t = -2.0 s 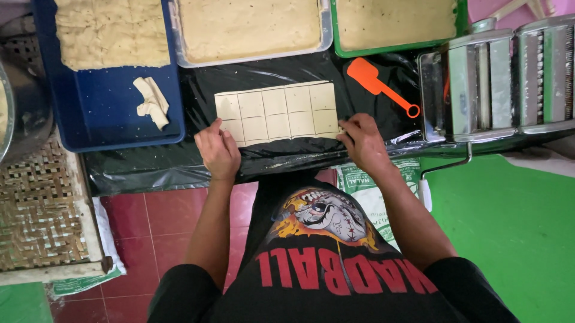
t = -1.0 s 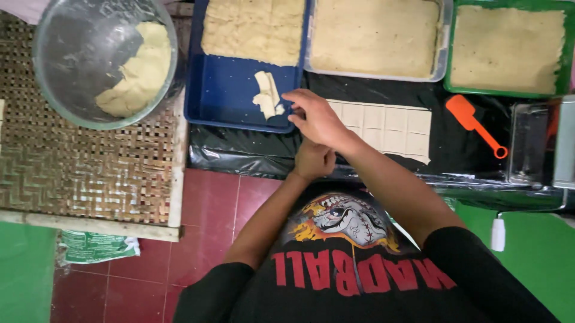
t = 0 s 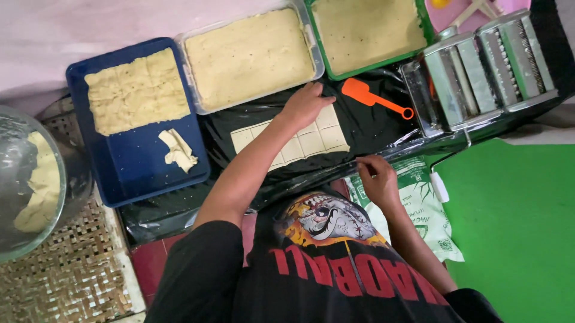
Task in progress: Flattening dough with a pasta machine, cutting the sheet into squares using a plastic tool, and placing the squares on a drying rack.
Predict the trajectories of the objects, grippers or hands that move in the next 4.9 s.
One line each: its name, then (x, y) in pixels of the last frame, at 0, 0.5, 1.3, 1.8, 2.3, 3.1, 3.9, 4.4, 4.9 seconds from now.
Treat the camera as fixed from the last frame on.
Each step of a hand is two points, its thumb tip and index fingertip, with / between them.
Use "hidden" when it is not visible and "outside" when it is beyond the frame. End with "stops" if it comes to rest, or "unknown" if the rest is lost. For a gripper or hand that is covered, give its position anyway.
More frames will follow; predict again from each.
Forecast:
thin dough strip: hidden hidden hidden hidden hidden hidden hidden (280, 112) (166, 156)
left hand: (318, 105)/(335, 100) (312, 108)/(330, 102) (307, 109)/(322, 103) (311, 106)/(323, 100) (307, 109)/(323, 99) (310, 111)/(322, 103) (311, 105)/(321, 102) (264, 114)/(267, 113) (158, 157)/(157, 155)
right hand: (360, 164)/(359, 158) (363, 162)/(362, 155) (367, 163)/(365, 158) (368, 163)/(366, 157) (367, 163)/(365, 158) (367, 164)/(365, 159) (365, 166)/(363, 160) (361, 163)/(360, 159) (323, 165)/(320, 160)

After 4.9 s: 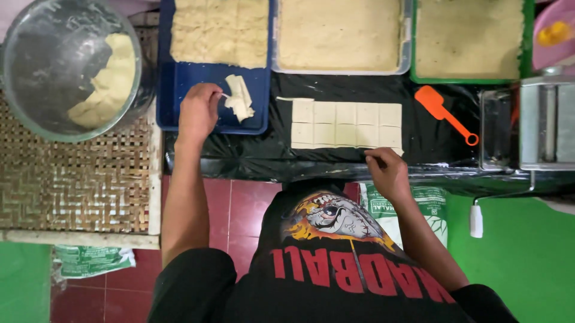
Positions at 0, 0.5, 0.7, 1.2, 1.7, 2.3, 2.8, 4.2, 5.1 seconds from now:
pale dough square: (390, 115) (390, 115) (390, 115) (390, 115) (390, 115) (390, 115) (390, 115) (399, 104) (344, 148)
thin dough strip: (294, 99) (294, 99) (294, 99) (299, 90) (300, 91) (260, 101) stops
left hand: (218, 93)/(218, 91) (226, 101)/(226, 99) (224, 103)/(226, 98) (222, 101)/(225, 96) (222, 100)/(224, 95) (215, 98)/(216, 90) (231, 105)/(235, 91) (362, 118)/(368, 104) (325, 130)/(351, 134)
right hand: (369, 158)/(368, 152) (311, 100)/(313, 95) (299, 96)/(306, 87) (307, 90)/(312, 89) (309, 88)/(319, 88) (250, 98)/(249, 90) (394, 108)/(395, 103) (409, 107)/(412, 101) (403, 126)/(409, 117)

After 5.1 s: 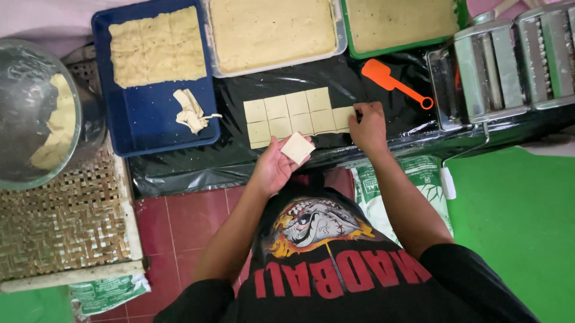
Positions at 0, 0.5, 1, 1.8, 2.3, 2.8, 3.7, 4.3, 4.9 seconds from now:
pale dough square: (297, 148) (286, 168) (268, 202) outside outside outside outside (4, 300) (17, 209)
pale dough square: (344, 118) (336, 123) (330, 118) (176, 220) (104, 193) (80, 174) (102, 173) (109, 166) (109, 166)
left hand: (272, 136)/(300, 134) (260, 158)/(288, 152) (242, 196)/(271, 185) outside/(157, 300) outside outside/(51, 320) outside/(39, 309) (18, 285)/(42, 260) (12, 316)/(32, 297)
right hand: (351, 116)/(356, 106) (344, 119)/(346, 115) (329, 109)/(330, 99) (143, 248)/(127, 241) (56, 226)/(39, 220) (22, 204)/(8, 199) (37, 196)/(27, 188) (40, 281)/(50, 271) (44, 203)/(53, 195)

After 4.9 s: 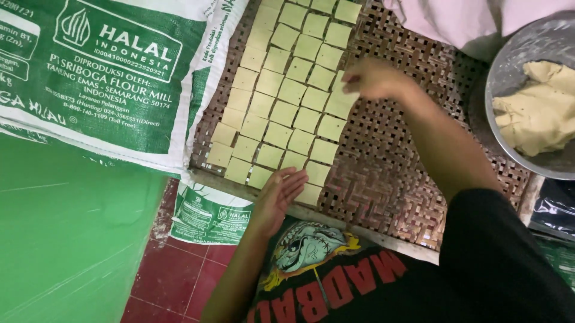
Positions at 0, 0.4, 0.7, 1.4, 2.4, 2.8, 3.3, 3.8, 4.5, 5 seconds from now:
pale dough square: (349, 84) (349, 71) (348, 70) (347, 49) stops
left hand: (278, 176)/(294, 170) (267, 190)/(282, 183) (271, 192)/(286, 185) (337, 197)/(342, 208) (500, 272)/(507, 270) (531, 267)/(539, 267) (553, 251)/(559, 249) (572, 245)/outside outside outside
right hand: (344, 90)/(346, 86) (344, 66)/(347, 57) (346, 65)/(347, 55) (405, 201)/(404, 184) (503, 296)/(504, 286) outside outside outside outside outside

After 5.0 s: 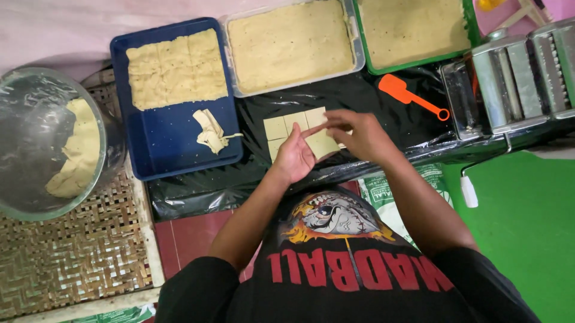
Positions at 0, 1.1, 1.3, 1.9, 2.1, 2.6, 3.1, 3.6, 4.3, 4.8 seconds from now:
pale dough square: (322, 137) (290, 182) (273, 210) outside outside outside outside outside outside outside
pale dough square: (334, 141) (331, 146) (327, 141) (233, 222) (194, 256) (108, 270) (66, 229) (73, 192) (75, 185) (83, 166)
left hand: (294, 123)/(328, 125) (257, 170)/(291, 160) (244, 197)/(277, 180) (196, 302)/(219, 266) outside/(189, 301) outside outside outside outside outside/(42, 312)
right hand: (330, 133)/(328, 118) (337, 142)/(340, 138) (337, 137)/(339, 133) (237, 201)/(230, 196) (195, 239)/(188, 235) (101, 267)/(97, 258) (48, 237)/(42, 227) (48, 207)/(36, 195) (40, 202)/(30, 191) (42, 297)/(55, 288)

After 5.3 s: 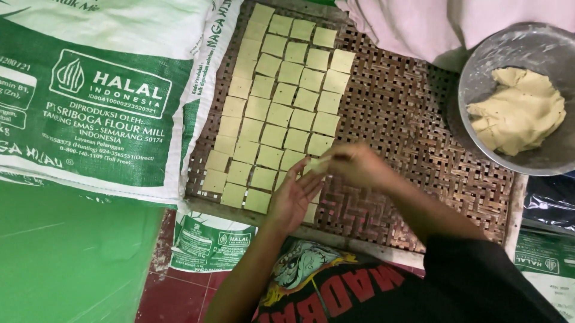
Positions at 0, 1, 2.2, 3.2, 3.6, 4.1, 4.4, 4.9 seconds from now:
pale dough square: (315, 166) (346, 45) (419, 43) hidden hidden hidden hidden hidden
left hand: (289, 169)/(307, 159) (270, 198)/(289, 190) (402, 267)/(407, 266) (501, 255)/(502, 255) (545, 238)/(544, 239) (553, 220)/(553, 219) (562, 216)/(561, 216) (569, 205)/(569, 196)
right hand: (326, 166)/(320, 163) (346, 42)/(345, 30) (414, 283)/(409, 273) (543, 260)/(540, 255) outside outside outside outside

